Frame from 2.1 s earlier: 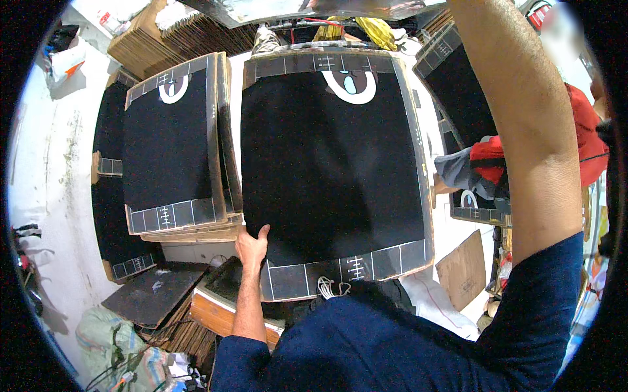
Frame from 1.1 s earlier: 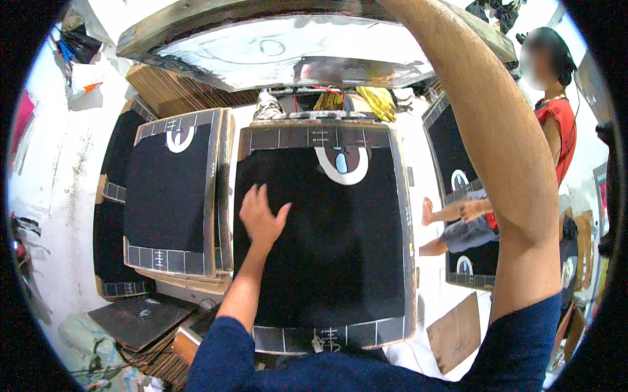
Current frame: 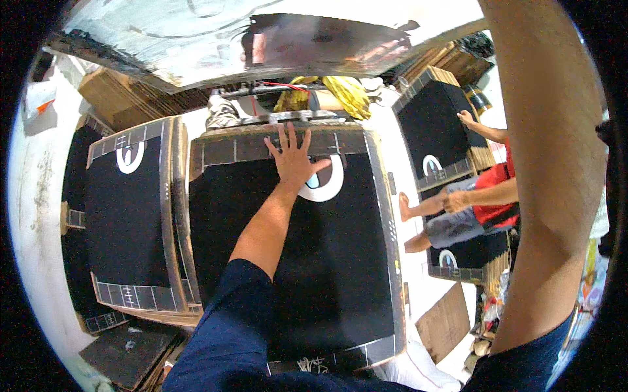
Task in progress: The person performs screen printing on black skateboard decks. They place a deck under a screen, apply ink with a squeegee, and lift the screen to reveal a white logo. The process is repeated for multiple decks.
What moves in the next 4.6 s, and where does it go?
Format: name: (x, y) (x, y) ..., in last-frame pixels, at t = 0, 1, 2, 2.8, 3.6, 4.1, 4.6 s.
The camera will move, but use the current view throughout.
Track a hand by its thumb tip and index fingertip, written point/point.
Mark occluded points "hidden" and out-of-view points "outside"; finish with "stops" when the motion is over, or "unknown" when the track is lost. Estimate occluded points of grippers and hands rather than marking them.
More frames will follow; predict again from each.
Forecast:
board with black eye-print fabric: (294, 245) (294, 245) (295, 259) (294, 257) (294, 248) stops
left hand: (328, 161)/(311, 130) (353, 325)/(356, 301) (234, 341)/(216, 345) (231, 340)/(210, 344) (291, 215)/(263, 171) (331, 178)/(310, 134) (332, 177)/(311, 134)

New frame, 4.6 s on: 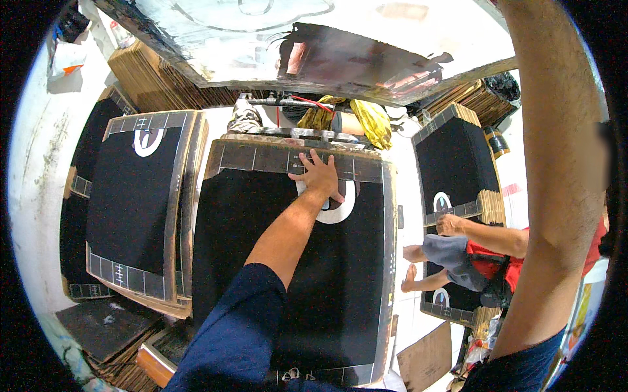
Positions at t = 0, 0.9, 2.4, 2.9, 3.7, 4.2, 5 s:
wooden-framed printing screen: (304, 41) (318, 86) (293, 235) (291, 234) (287, 235) (292, 231) (294, 236)
dark ink squeegee: hidden hidden (328, 160) (324, 161) (329, 177) (332, 228) (326, 152)
left hand: (342, 202)/(330, 155) (384, 285)/(393, 267) (258, 320)/(243, 309) (252, 318)/(248, 305) (252, 316)/(249, 304) (252, 314)/(251, 300) (253, 321)/(252, 305)
right hand: outside outside (330, 171)/(341, 138) (326, 162)/(332, 151) (330, 182)/(333, 172) (339, 229)/(336, 220) (329, 155)/(328, 130)

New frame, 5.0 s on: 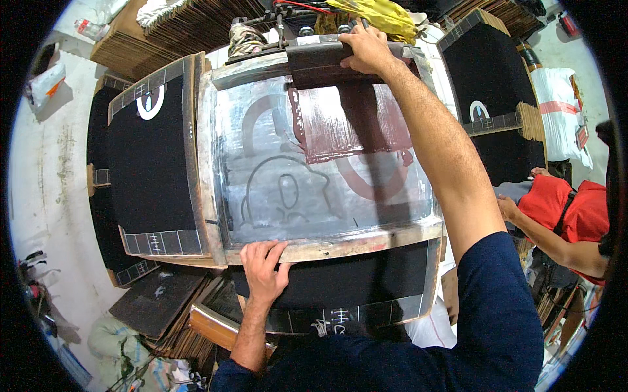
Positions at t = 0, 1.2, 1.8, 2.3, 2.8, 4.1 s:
wooden-framed printing screen: (320, 159) outside outside (228, 15) (240, 5) (236, 8)
board with black eye-print fabric: (152, 162) (148, 168) (144, 186) (216, 242) (251, 235) (319, 218)
left hand: (287, 260)/(284, 244) (230, 247)/(212, 229) (207, 245)/(205, 217) (339, 286)/(351, 267) (212, 286)/(209, 287) (254, 265)/(237, 257)

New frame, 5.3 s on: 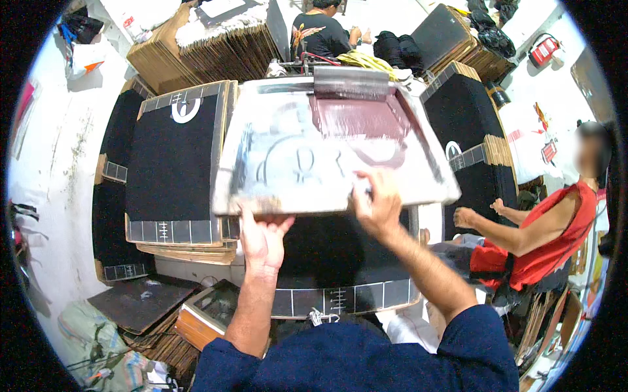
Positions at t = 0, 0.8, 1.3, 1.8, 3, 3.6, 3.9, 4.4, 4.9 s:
wooden-framed printing screen: (329, 142) (324, 159) (325, 162) (326, 162) (319, 161) (322, 161) (322, 158) (323, 158) (327, 154)
dark ink squeegee: (350, 83) (349, 100) (338, 121) (359, 129) (350, 101) (354, 107) (358, 135) (359, 147) (359, 135)
left hand: (238, 204)/(259, 195) (293, 239)/(296, 221) (291, 237)/(292, 223) (291, 235)/(294, 219) (292, 236)/(294, 223) (292, 236)/(294, 223) (293, 234)/(296, 220) (291, 236)/(294, 222) (294, 232)/(294, 214)
right hand: (355, 186)/(358, 172) (350, 102)/(350, 92) (340, 123)/(334, 114) (364, 128)/(359, 122) (355, 101)/(351, 94) (354, 108)/(353, 98) (362, 138)/(357, 129) (361, 145)/(357, 138) (360, 137)/(359, 131)

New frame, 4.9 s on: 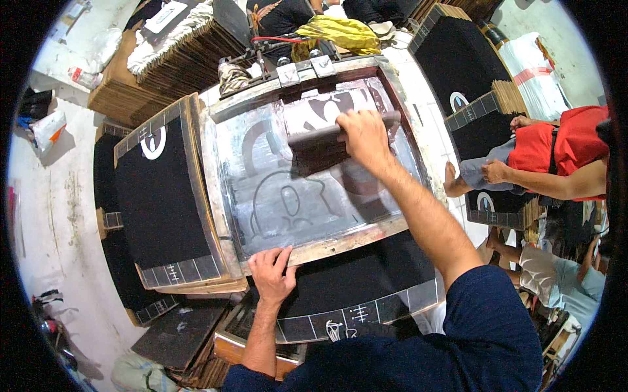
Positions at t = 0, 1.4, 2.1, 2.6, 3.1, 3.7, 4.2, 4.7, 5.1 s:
wooden-framed printing screen: (310, 165) (311, 167) (299, 140) (261, 12) (272, 9) (268, 6) (257, 10) (256, 12) (251, 15)
dark ink squeegee: (343, 131) (348, 145) (382, 144) hidden hidden hidden hidden hidden hidden
board with black eye-print fabric: (167, 198) (167, 198) (167, 198) (168, 198) (164, 199) (158, 205) (225, 242) (282, 236) (307, 220)
left hand: (294, 264)/(289, 247) (295, 265)/(290, 248) (270, 254)/(247, 222) (240, 265)/(223, 253) (231, 262)/(212, 248) (223, 274)/(215, 251) (346, 305)/(355, 280) (253, 327)/(240, 332) (256, 310)/(247, 316)
right hand: (346, 134)/(343, 127) (352, 144)/(345, 138) (422, 165)/(413, 134) unknown

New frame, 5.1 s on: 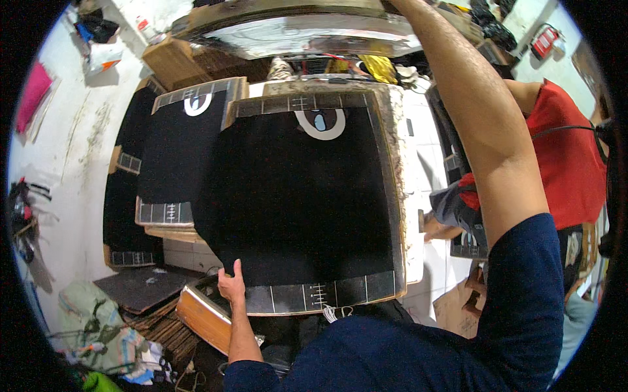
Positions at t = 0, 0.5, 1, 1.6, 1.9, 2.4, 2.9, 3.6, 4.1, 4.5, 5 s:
wooden-framed printing screen: (314, 27) (309, 30) (312, 27) (331, 132) (329, 150) (329, 147) (373, 137) (388, 137) stops
dark ink squeegee: hidden hidden hidden (361, 138) (358, 111) (349, 89) (360, 87) stops
board with black eye-print fabric: (306, 201) (327, 192) (329, 188) (334, 239) (334, 239) (334, 239) (334, 239) hidden hidden hidden hidden
left hand: (239, 261)/(227, 270) (258, 247)/(238, 248) (260, 245)/(236, 247) (267, 179)/(289, 176) (280, 207)/(285, 212) (268, 219)/(278, 220) (248, 220)/(258, 228) (246, 212)/(254, 216) (247, 210)/(255, 214) (247, 217)/(255, 221) (249, 216)/(257, 221)
right hand: outside outside outside (378, 153)/(369, 130) (362, 120)/(360, 110) (360, 78)/(365, 61) (404, 214)/(405, 214) (371, 219)/(374, 215) (360, 235)/(356, 219) (349, 240)/(346, 230) (352, 239)/(350, 236)

